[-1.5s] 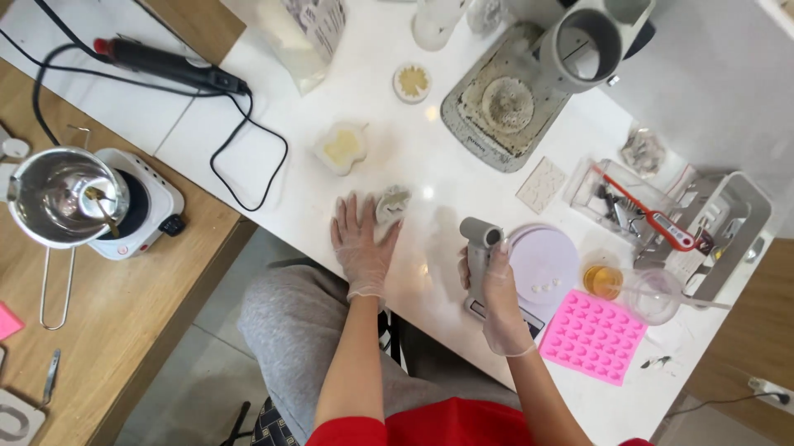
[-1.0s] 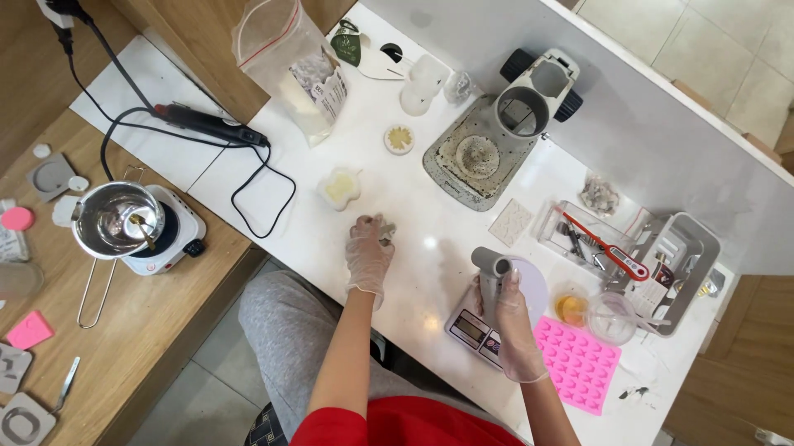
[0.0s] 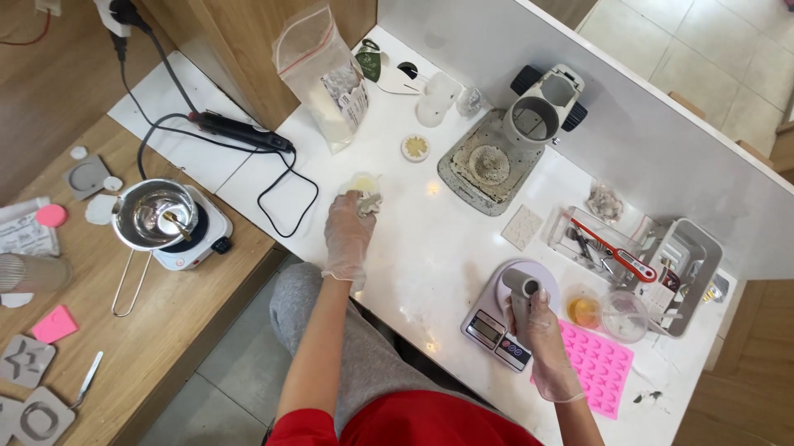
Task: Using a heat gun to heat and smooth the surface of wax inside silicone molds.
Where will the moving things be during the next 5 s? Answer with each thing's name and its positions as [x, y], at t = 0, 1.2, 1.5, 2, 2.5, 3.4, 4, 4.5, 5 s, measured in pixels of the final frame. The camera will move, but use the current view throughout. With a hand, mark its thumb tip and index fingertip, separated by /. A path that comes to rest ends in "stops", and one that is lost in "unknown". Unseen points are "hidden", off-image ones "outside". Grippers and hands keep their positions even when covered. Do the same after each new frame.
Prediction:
gray handheld heat gun: [520, 292] [516, 280] [507, 280] [516, 281] [511, 282] [512, 293] [498, 321] [489, 333] [506, 279]
small gray-green silicone mold: [368, 204] [343, 172] stops
round white mold with yellow wax: [414, 147] [414, 147] [414, 147] [411, 147] [413, 146] [416, 183] [415, 227] [410, 249] [406, 252]
left hand: [369, 217]/[361, 195] [344, 161]/[334, 141] [423, 174]/[392, 130] [425, 168]/[391, 136] [424, 166]/[392, 133] [428, 200]/[392, 170] [430, 244]/[392, 214] [426, 266]/[388, 235] [343, 309]/[289, 290]
right hand: [544, 288]/[505, 306] [539, 276]/[499, 298] [531, 273]/[493, 292] [537, 273]/[497, 297] [532, 276]/[494, 298] [531, 290]/[498, 305] [524, 314]/[482, 341] [472, 353]/[477, 353] [493, 304]/[498, 297]

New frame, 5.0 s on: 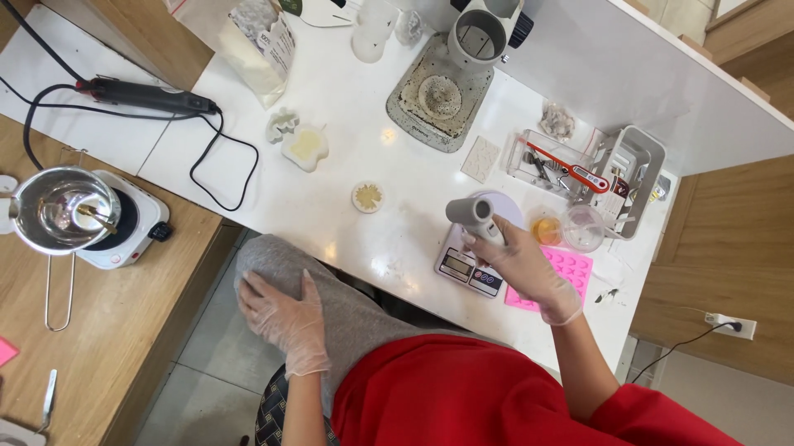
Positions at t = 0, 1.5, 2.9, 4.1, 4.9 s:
gray handheld heat gun: [473, 216] [442, 188] [427, 200] [406, 200] [421, 198]
left hand: [314, 275]/[251, 266] [344, 303]/[334, 278] [352, 256]/[337, 217] [355, 255]/[340, 215] unknown
right hand: [463, 242]/[467, 235] [434, 211]/[437, 211] [429, 221]/[431, 218] [405, 221]/[414, 211] [415, 226]/[417, 222]

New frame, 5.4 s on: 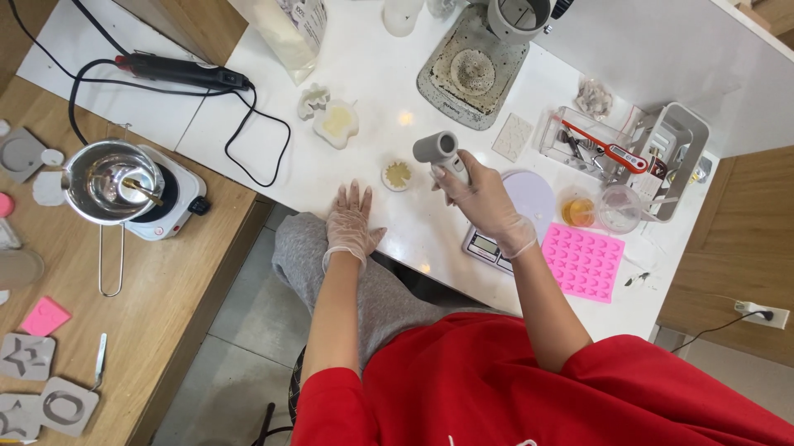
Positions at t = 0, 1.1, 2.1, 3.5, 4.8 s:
gray handheld heat gun: [439, 151] [443, 160] [444, 180] [455, 165] [461, 163]
right hand: [437, 174]/[438, 167] [445, 180]/[443, 181] [453, 199]/[454, 188] [454, 188]/[456, 175] [461, 189]/[467, 166]

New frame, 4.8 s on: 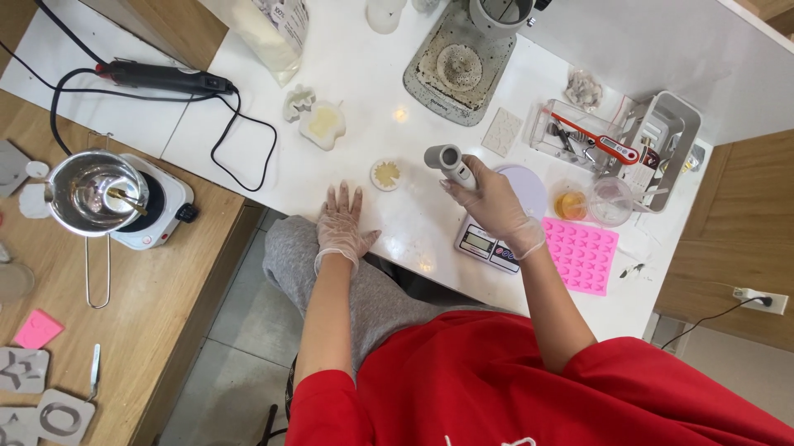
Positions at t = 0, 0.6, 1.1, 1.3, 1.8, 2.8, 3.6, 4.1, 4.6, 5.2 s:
gray handheld heat gun: [447, 161] [437, 176] [436, 158] [427, 176] [453, 151] [440, 174] [442, 171] [433, 173] [478, 195] [492, 223]
right hand: [448, 188]/[454, 164] [442, 199]/[443, 186] [430, 184]/[430, 171] [429, 201]/[427, 195] [445, 175]/[449, 162] [442, 199]/[443, 195] [443, 196]/[445, 183] [432, 197]/[433, 184] [471, 218]/[482, 198] [481, 238]/[490, 217]

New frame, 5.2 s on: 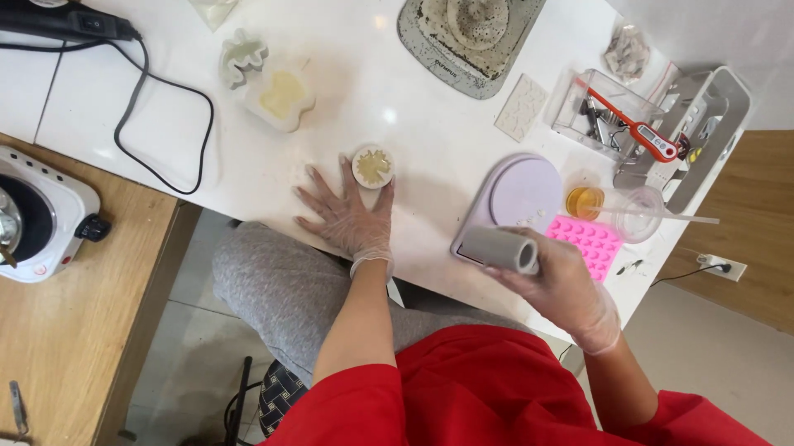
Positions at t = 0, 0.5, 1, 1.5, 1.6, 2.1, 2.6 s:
gray handheld heat gun: [500, 250] [487, 221] [473, 217] [449, 198] [459, 176] [438, 167] [440, 157]
right hand: [486, 269]/[499, 242] [473, 241]/[488, 212] [455, 240]/[472, 213] [432, 215]/[457, 200] [433, 203]/[460, 193] [426, 188]/[447, 177] [424, 181]/[445, 171]

